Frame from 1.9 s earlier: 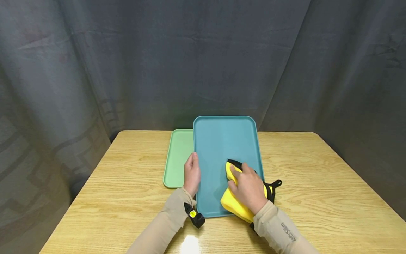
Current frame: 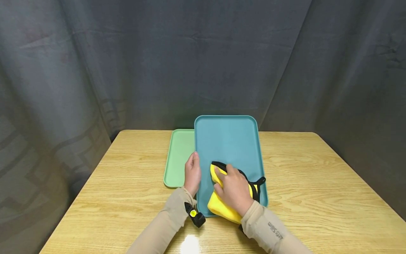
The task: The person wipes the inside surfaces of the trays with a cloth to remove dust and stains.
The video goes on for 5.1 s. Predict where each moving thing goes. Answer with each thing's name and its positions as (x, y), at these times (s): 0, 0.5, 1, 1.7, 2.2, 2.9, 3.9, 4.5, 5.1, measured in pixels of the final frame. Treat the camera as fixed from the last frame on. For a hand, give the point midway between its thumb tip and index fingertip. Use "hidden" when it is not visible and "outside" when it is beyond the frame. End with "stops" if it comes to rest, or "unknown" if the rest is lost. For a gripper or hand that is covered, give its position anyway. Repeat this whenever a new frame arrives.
yellow cloth with black trim: (232, 194) (228, 194) (225, 194) (222, 194) stops
right hand: (218, 177) (213, 177) (210, 177) (206, 178) (205, 177) (204, 178) (203, 181) stops

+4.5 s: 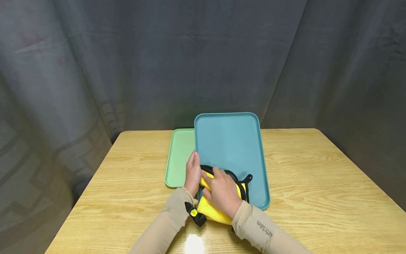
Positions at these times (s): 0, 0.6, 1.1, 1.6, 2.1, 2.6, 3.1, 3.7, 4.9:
yellow cloth with black trim: (223, 195) (223, 196) (224, 196) (225, 197) (229, 197) (232, 198) (236, 198) (243, 198) (252, 198)
right hand: (205, 181) (206, 181) (207, 181) (208, 182) (212, 182) (215, 183) (220, 182) (227, 181) (238, 180)

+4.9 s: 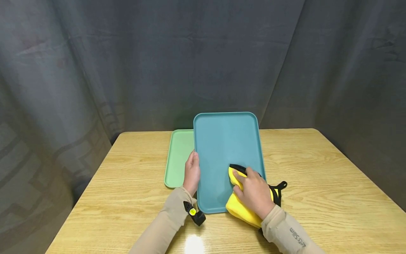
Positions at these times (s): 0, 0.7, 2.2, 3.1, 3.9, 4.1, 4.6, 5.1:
yellow cloth with black trim: (252, 198) (258, 198) (270, 200) (271, 202) (268, 202) (266, 202) (261, 202) (254, 202)
right hand: (238, 180) (245, 180) (259, 179) (259, 182) (256, 183) (254, 183) (247, 185) (241, 185)

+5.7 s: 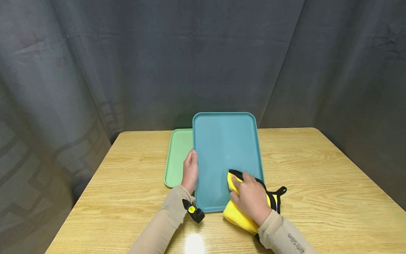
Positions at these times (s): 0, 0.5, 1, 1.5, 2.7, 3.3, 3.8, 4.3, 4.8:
yellow cloth with black trim: (249, 202) (243, 204) (238, 205) (229, 206) (227, 209) (240, 210) (254, 209) (269, 209) (274, 209)
right hand: (235, 185) (229, 187) (222, 188) (211, 191) (207, 197) (222, 196) (237, 193) (254, 191) (259, 192)

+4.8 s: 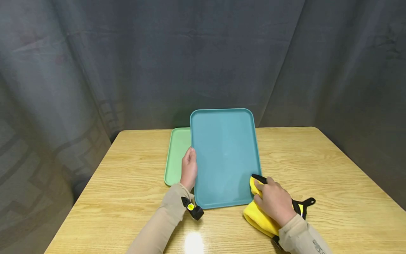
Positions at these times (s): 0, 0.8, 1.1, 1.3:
yellow cloth with black trim: (273, 208) (262, 218) (247, 219) hidden
right hand: (259, 191) (245, 203) (228, 206) unknown

